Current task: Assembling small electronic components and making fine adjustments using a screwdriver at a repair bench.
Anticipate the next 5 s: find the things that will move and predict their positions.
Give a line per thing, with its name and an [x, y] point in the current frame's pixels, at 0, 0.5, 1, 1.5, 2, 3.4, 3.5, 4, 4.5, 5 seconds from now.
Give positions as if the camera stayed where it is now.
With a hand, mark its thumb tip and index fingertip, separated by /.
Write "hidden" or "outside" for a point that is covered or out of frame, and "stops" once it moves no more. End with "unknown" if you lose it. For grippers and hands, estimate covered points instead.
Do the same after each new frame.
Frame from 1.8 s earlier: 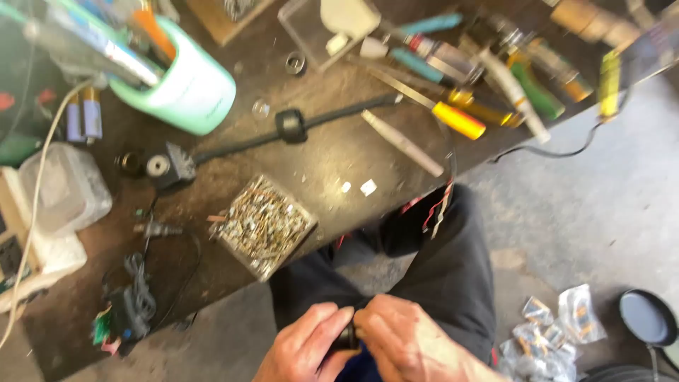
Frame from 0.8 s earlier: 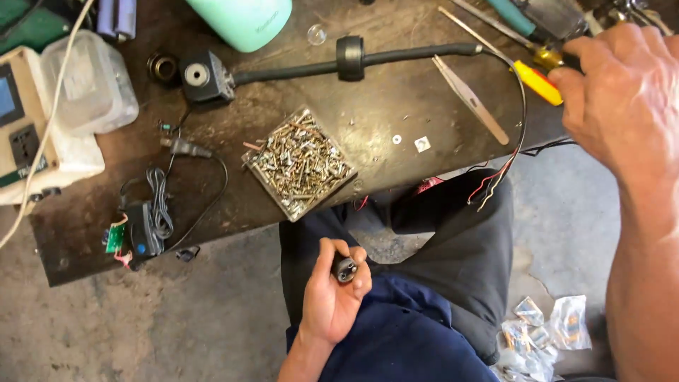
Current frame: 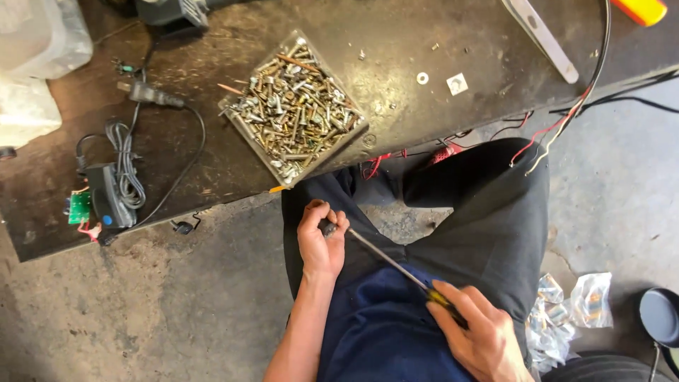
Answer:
long screwdriver with yellow and black handle: [430, 292] [397, 275] [398, 275] [405, 278] [405, 288] [403, 288] [405, 280] [388, 276] [405, 275] [405, 285]
right hand: [431, 310]/[434, 285] [402, 292]/[398, 270] [402, 293]/[399, 269] [410, 290]/[398, 276] [399, 295]/[403, 288] [397, 307]/[406, 284] [403, 292]/[405, 273] [401, 299]/[390, 276] [410, 287]/[391, 268] [403, 296]/[399, 276]

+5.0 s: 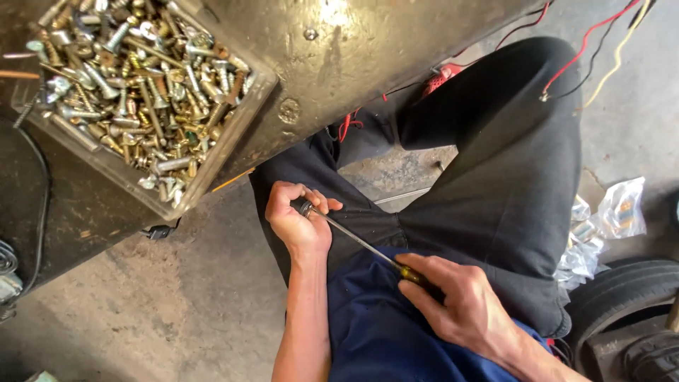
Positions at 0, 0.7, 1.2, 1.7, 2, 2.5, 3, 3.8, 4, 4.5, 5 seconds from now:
long screwdriver with yellow and black handle: [403, 271] [386, 263] [402, 265] [386, 254] [384, 256] [395, 255] [394, 265] [399, 259] [397, 266] [391, 270] [387, 267]
right hand: [404, 284]/[396, 257] [392, 265]/[374, 258] [410, 274]/[389, 256] [402, 272]/[383, 253] [402, 271]/[382, 253] [410, 276]/[399, 254] [398, 271]/[376, 250] [412, 274]/[392, 259] [410, 285]/[381, 261] [396, 271]/[378, 258] [393, 272]/[375, 258]

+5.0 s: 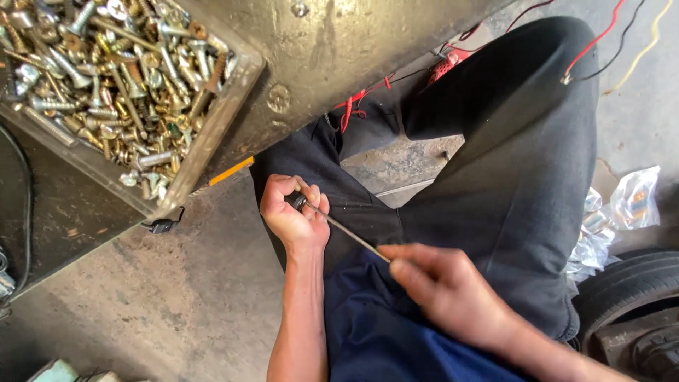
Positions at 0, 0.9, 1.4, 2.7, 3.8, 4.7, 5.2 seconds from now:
long screwdriver with yellow and black handle: [390, 262] [385, 257] [410, 246] [400, 261] [402, 260] [391, 261] [396, 252]
right hand: [396, 267]/[379, 252] [400, 278]/[384, 253] [429, 259]/[390, 244] [404, 257]/[380, 247] [423, 278]/[385, 254] [395, 263]/[387, 254] [411, 271]/[403, 247]

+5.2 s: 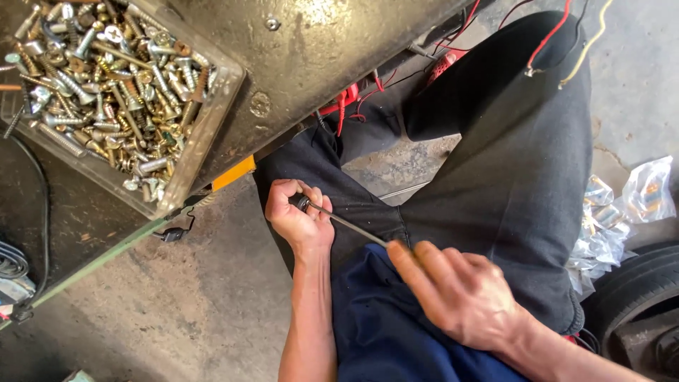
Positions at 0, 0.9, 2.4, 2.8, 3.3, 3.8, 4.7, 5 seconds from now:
small black cylindrical metal housing: [300, 201] [296, 200] [290, 261] [287, 274] [251, 258] [239, 239] [295, 266] hidden
long screwdriver with yellow and black handle: [394, 249] [391, 258] [416, 255] [452, 262] [466, 248] [472, 233] [452, 211] [450, 196]
left hand: [296, 191]/[295, 196] [297, 190]/[294, 196] [269, 249]/[286, 242] [249, 263]/[292, 248] [187, 239]/[269, 226] [160, 215]/[261, 202] [407, 218]/[426, 200] unknown
right hand: [409, 267]/[400, 244] [393, 255]/[390, 261] [414, 260]/[416, 236] [449, 270]/[435, 263] [463, 260]/[441, 249] [467, 245]/[435, 236] [455, 227]/[422, 219] [453, 208]/[425, 209]

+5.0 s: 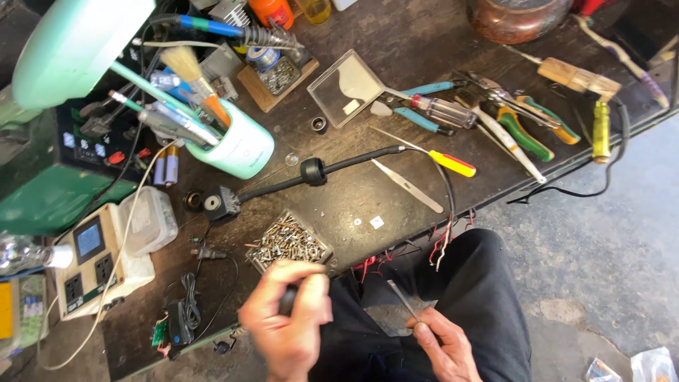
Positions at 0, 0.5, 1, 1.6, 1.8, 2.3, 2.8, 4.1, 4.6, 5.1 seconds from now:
small black cylindrical metal housing: [289, 300] [323, 268] [288, 257] [168, 271] [159, 268] [222, 256] [288, 244] [313, 309] [329, 315] [335, 325]
long screwdriver with yellow and black handle: [419, 320] [442, 317] [442, 313] [445, 309] [449, 308] [437, 307] [445, 314] [495, 147] [471, 151] [471, 151]
left hand: [320, 276]/[322, 273] [331, 248]/[335, 247] [309, 236]/[315, 234] [186, 244]/[192, 240] [180, 248]/[188, 244] [278, 231]/[287, 230] [305, 227]/[314, 224] [294, 308]/[318, 288] [312, 323]/[329, 300] [321, 334]/[339, 311]
right hand: [419, 326]/[407, 329] [442, 323]/[431, 329] [441, 320]/[430, 326] [442, 314]/[432, 320] [445, 311]/[434, 318] [435, 313]/[424, 318] [444, 319]/[433, 322] [492, 156]/[497, 134] [356, 327]/[357, 313] [358, 337]/[346, 327]

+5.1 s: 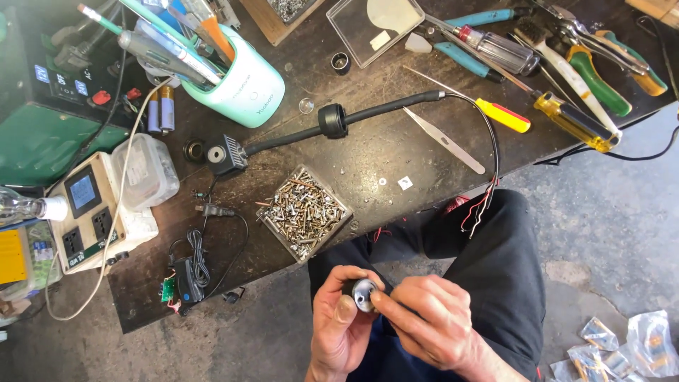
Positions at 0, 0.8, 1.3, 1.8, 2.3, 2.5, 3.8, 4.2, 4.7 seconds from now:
small black cylindrical metal housing: [363, 294] [365, 299] [365, 298] [365, 303] [363, 302] [362, 302] [361, 302] [372, 290] [362, 245]
left hand: [348, 303]/[365, 278] [345, 303]/[365, 279] [344, 300]/[361, 281] [345, 302]/[361, 286] [342, 302]/[358, 286] [341, 302]/[358, 286] [343, 303]/[357, 287] [362, 302]/[376, 272] [380, 253]/[361, 226]
right hand: [390, 309]/[377, 298] [380, 313]/[385, 279] [378, 312]/[383, 279] [377, 315]/[381, 283] [374, 314]/[377, 283] [374, 315]/[375, 283] [373, 312]/[374, 283] [380, 298]/[382, 271] [422, 215]/[428, 197]

